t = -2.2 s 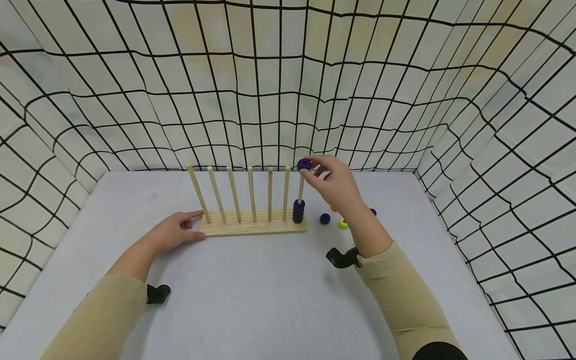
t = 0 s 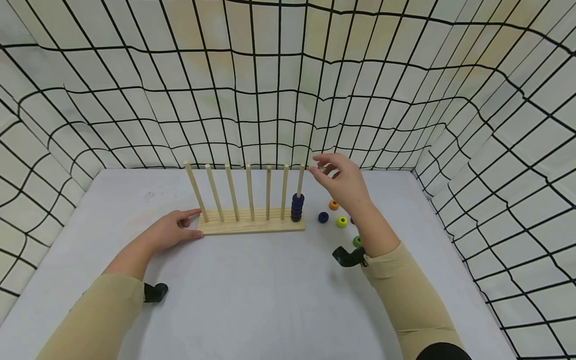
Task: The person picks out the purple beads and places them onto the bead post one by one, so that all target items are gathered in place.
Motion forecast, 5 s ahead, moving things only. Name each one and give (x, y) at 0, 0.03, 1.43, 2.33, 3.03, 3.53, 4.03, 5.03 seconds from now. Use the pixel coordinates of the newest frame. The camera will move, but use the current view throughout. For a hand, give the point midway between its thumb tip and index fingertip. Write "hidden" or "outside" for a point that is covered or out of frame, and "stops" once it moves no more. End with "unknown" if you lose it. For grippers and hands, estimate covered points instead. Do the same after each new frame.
right hand: (300, 165) (301, 165) (342, 183) (355, 194) (359, 203) (357, 208) stops

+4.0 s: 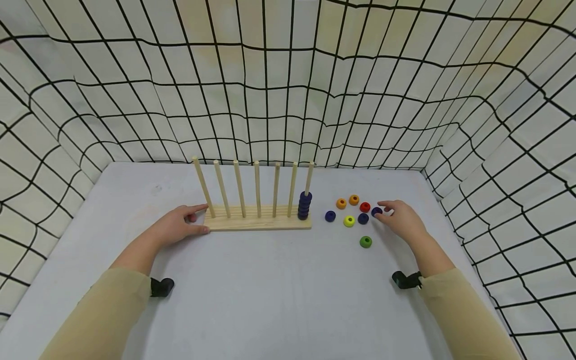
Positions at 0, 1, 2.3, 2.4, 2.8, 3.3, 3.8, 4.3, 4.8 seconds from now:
purple bead: (377, 212) (377, 211) (377, 208) (376, 208) (375, 204) (370, 201) (365, 199) (359, 196) (351, 193)
right hand: (364, 209) (364, 212) (364, 208) (364, 207) (361, 205) (358, 203) (354, 200) (347, 197) (337, 193)

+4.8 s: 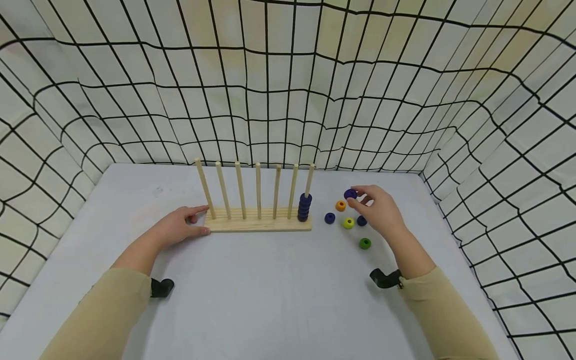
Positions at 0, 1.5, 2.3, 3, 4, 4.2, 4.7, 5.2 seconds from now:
purple bead: (350, 195) (333, 178) (324, 167) (318, 163) (313, 164) (312, 166) (313, 167) (307, 192)
right hand: (337, 195) (321, 178) (313, 168) (306, 163) (300, 164) stops

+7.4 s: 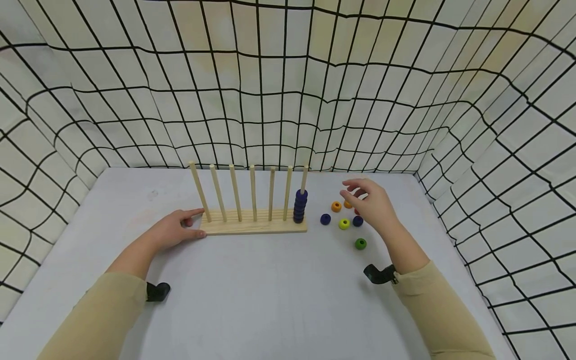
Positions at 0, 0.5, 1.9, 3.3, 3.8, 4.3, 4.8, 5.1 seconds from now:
purple bead: (357, 221) (357, 221) (358, 221) (357, 220) (358, 216) (356, 212) (352, 209) (350, 207)
right hand: (330, 189) (340, 201) (348, 219) (346, 221) (347, 217) (345, 213) (342, 210) (340, 208)

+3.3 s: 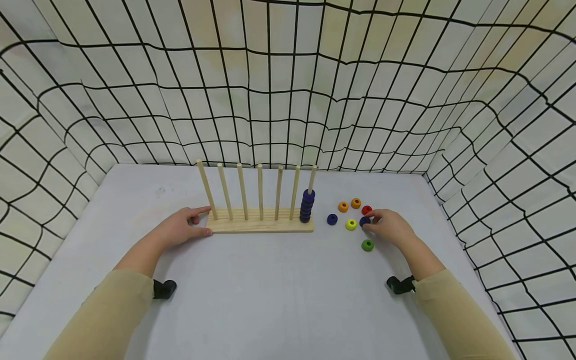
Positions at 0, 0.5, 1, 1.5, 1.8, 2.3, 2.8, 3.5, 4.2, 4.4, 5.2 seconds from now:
purple bead: (364, 221) (365, 217) (364, 213) (360, 210) (357, 207) (355, 204) (352, 199) (348, 192) (341, 186) (338, 184) (333, 176)
right hand: (353, 221) (354, 217) (352, 214) (349, 211) (347, 208) (342, 204) (340, 199) (335, 192) (329, 186) (326, 184) (322, 176)

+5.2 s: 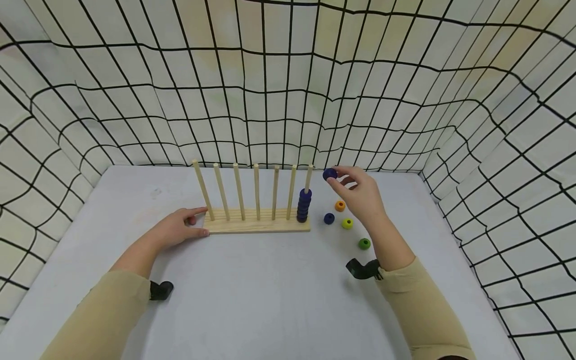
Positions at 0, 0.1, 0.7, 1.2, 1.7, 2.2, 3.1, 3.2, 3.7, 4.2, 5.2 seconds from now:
purple bead: (329, 175) (329, 173) (320, 165) (315, 162) (314, 163) (312, 165) (311, 168) (311, 168) (306, 188) stops
right hand: (318, 175) (318, 173) (309, 165) (304, 163) (302, 163) (300, 165) (298, 169) (299, 169) (303, 167) (307, 170) (318, 185)

